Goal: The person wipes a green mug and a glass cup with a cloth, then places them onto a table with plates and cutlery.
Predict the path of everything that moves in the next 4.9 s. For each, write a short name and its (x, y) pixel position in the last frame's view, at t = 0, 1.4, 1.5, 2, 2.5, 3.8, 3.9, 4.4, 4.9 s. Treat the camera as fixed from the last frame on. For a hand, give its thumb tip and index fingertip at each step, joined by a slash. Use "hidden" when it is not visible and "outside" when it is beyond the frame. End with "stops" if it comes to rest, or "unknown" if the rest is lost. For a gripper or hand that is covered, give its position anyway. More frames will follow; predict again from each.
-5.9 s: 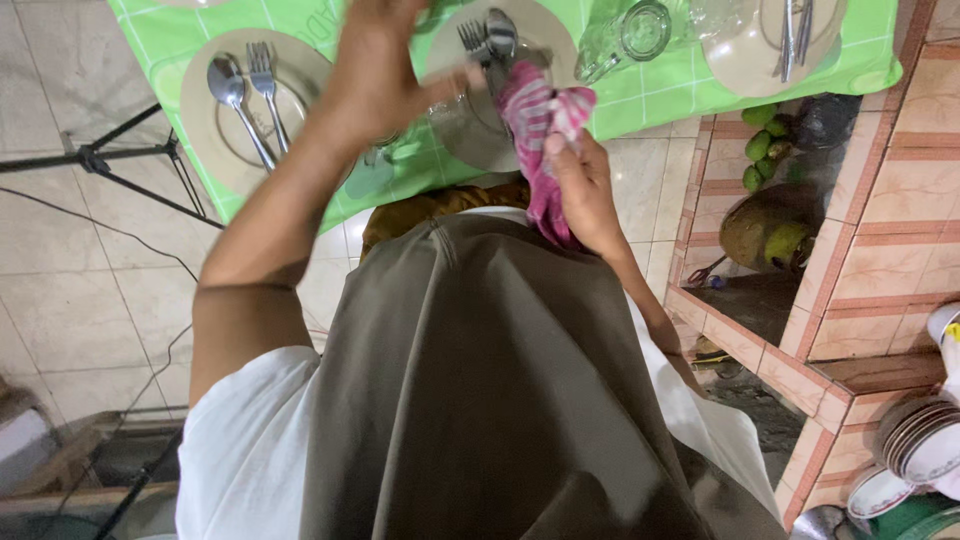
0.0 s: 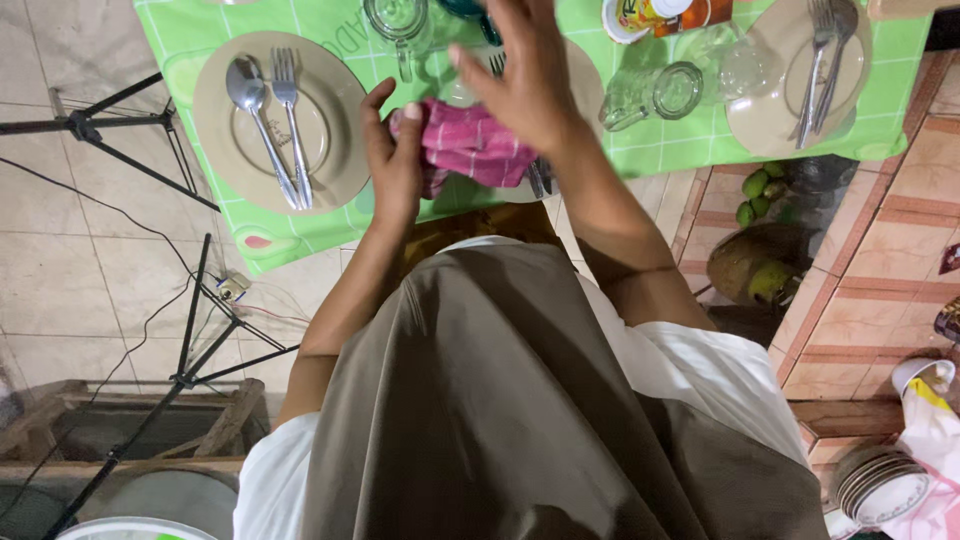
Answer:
pink checked cloth: (470, 144) (501, 256) (510, 263) (510, 299) (486, 261) (761, 168) (764, 167) (704, 157) (613, 178)
straight clear glass mug: (658, 93) (658, 93) (658, 93) (658, 93) (658, 93) (670, 95) (678, 103) (639, 185) (561, 202)
left hand: (410, 106)/(390, 80) (506, 241)/(479, 189) (514, 252)/(491, 200) (518, 287)/(491, 234) (495, 254)/(462, 198) (659, 128)/(688, 55) (675, 136)/(698, 67) (649, 216)/(659, 151) (580, 236)/(570, 167)

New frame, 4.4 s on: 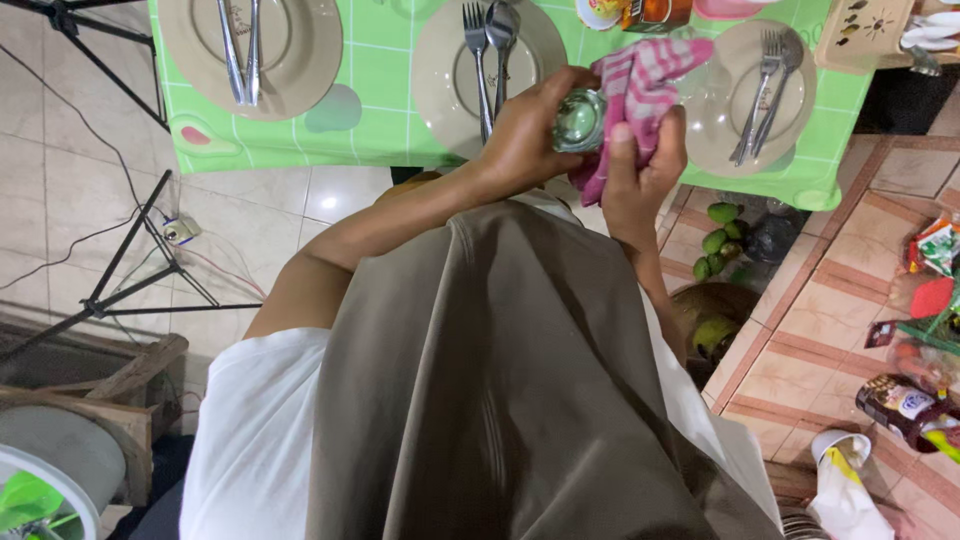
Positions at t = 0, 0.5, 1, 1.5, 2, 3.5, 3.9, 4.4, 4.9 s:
pink checked cloth: (638, 93) (545, 91) (532, 123) (515, 109) (500, 124) (474, 158) (537, 129) (510, 136) (505, 133)
straight clear glass mug: (578, 120) (486, 121) (454, 80) (447, 57) (454, 56) (419, 101) (402, 34) (440, 28) (433, 15)
left hand: (586, 157)/(595, 78) (515, 162)/(511, 81) (470, 119)/(433, 41) (437, 75)/(420, 27) (448, 102)/(416, 5) (428, 147)/(426, 76) (433, 74)/(390, 13) (466, 68)/outside (455, 49)/outside
right hand: (624, 129)/(636, 103) (534, 120)/(546, 112) (548, 99)/(547, 88) (498, 122)/(519, 79) (489, 108)/(502, 74) (487, 126)/(475, 108) (571, 97)/(561, 82) (543, 103)/(531, 93) (534, 102)/(524, 92)

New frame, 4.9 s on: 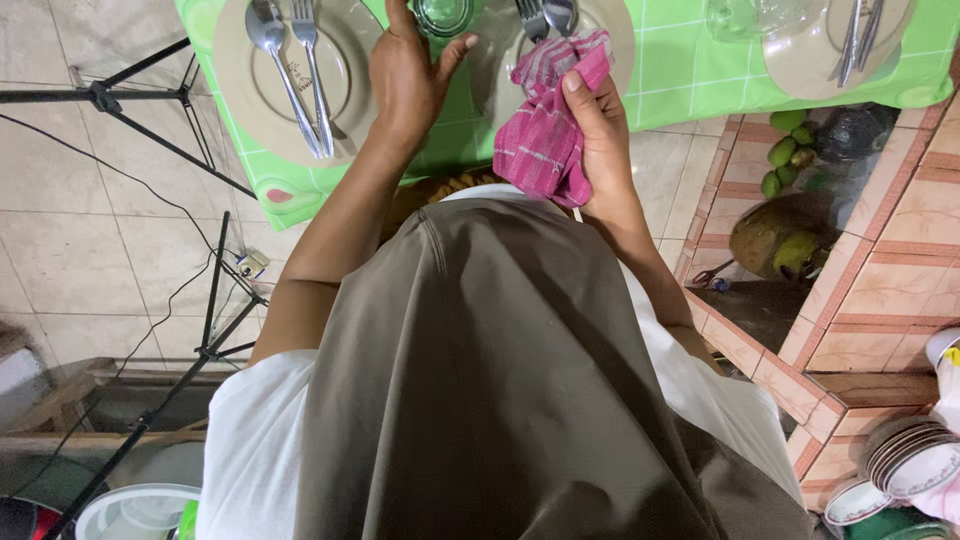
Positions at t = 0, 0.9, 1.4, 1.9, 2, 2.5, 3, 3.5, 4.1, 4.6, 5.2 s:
pink checked cloth: (549, 117) (546, 120) (540, 123) (632, 106) (655, 107) (653, 73) (659, 68) (667, 57) (648, 60) (637, 28) (646, 46)
straight clear glass mug: (444, 13) (453, 7) (459, 7) outside outside (438, 3) stops
left hand: (470, 39)/outside (454, 35)/outside (458, 29)/outside (445, 18)/outside (449, 17)/outside (429, 40)/outside (460, 71)/(429, 45) (467, 74)/(443, 38) (469, 67)/(451, 37) (450, 67)/(435, 47) (452, 70)/(434, 53)
right hand: (575, 76)/(560, 68) (568, 80)/(558, 66) (562, 80)/(553, 67) (638, 79)/(662, 51) (648, 97)/(668, 77) (652, 58)/(683, 18) (646, 58)/(678, 24) (642, 59)/(663, 30) (630, 57)/(648, 20) (608, 65)/(638, 24) (681, 11)/outside

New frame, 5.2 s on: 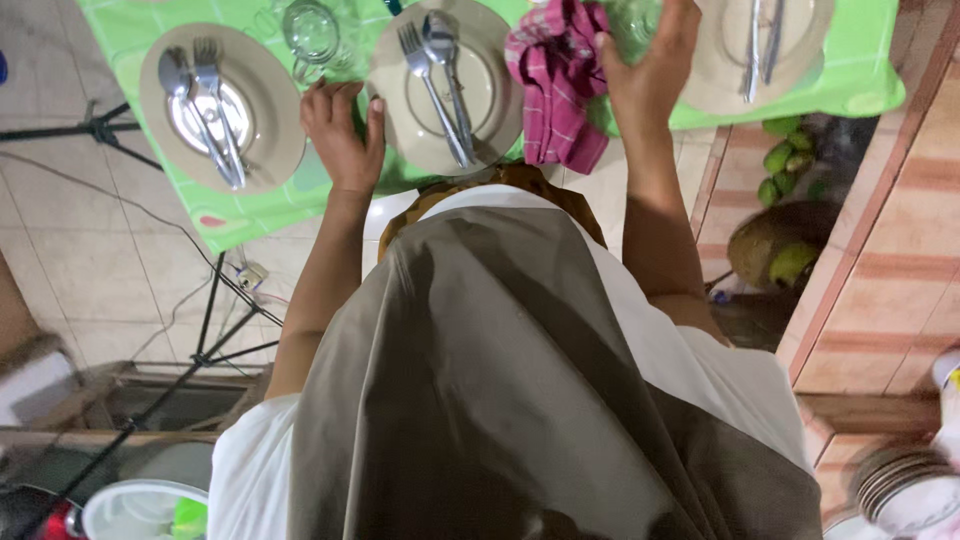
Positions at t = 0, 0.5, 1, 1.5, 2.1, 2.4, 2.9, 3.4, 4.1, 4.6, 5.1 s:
pink checked cloth: (559, 78) (559, 78) (559, 78) (468, 47) (514, 96) (378, 61) (481, 89) (501, 116) (499, 55) (575, 122) (597, 39)
round faceted glass cup: (638, 25) (658, 27) (391, 83) (396, 90) (335, 72) (327, 71) (311, 70) (332, 73) (356, 77) (389, 91) (389, 88)
left hand: (379, 100)/(360, 84) (374, 104)/(358, 93) (355, 110)/(365, 85) (361, 97)/(373, 87) (354, 93)/(354, 85) (380, 109)/(385, 101) (357, 105)/(357, 95) (349, 103)/(362, 90) (361, 100)/(369, 90) (395, 100)/(403, 97) (389, 90)/(407, 89)
right hand: (604, 39)/outside (635, 31)/outside (408, 106)/(447, 29) (461, 85)/(459, 49) (500, 62)/(512, 50) (358, 108)/(356, 72) (446, 56)/(445, 38) (489, 79)/(480, 59) (469, 67)/(479, 33) (549, 129)/(558, 110) (457, 95)/(481, 33)

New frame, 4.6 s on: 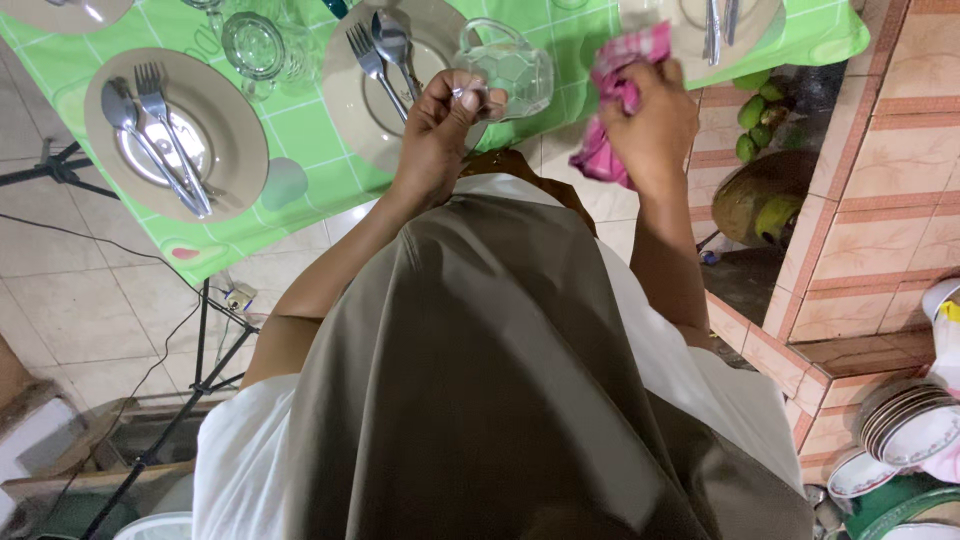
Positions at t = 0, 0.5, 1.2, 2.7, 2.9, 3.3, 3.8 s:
pink checked cloth: (618, 98) (642, 9) stops
round faceted glass cup: (506, 78) (508, 76) (485, 52) (483, 46) (480, 38) (382, 35) (343, 36)
left hand: (471, 92)/(479, 89) (462, 83)/(479, 80) (421, 77)/(393, 45) (427, 94)/(376, 47) (432, 93)/(377, 47) (419, 99)/(383, 66) (301, 82)/(254, 74)
right hand: (606, 106)/(615, 85) (539, 78)/(561, 10) (470, 93)/(491, 12) (471, 83)/(493, 6) (470, 78)/outside (392, 68)/outside (349, 67)/outside

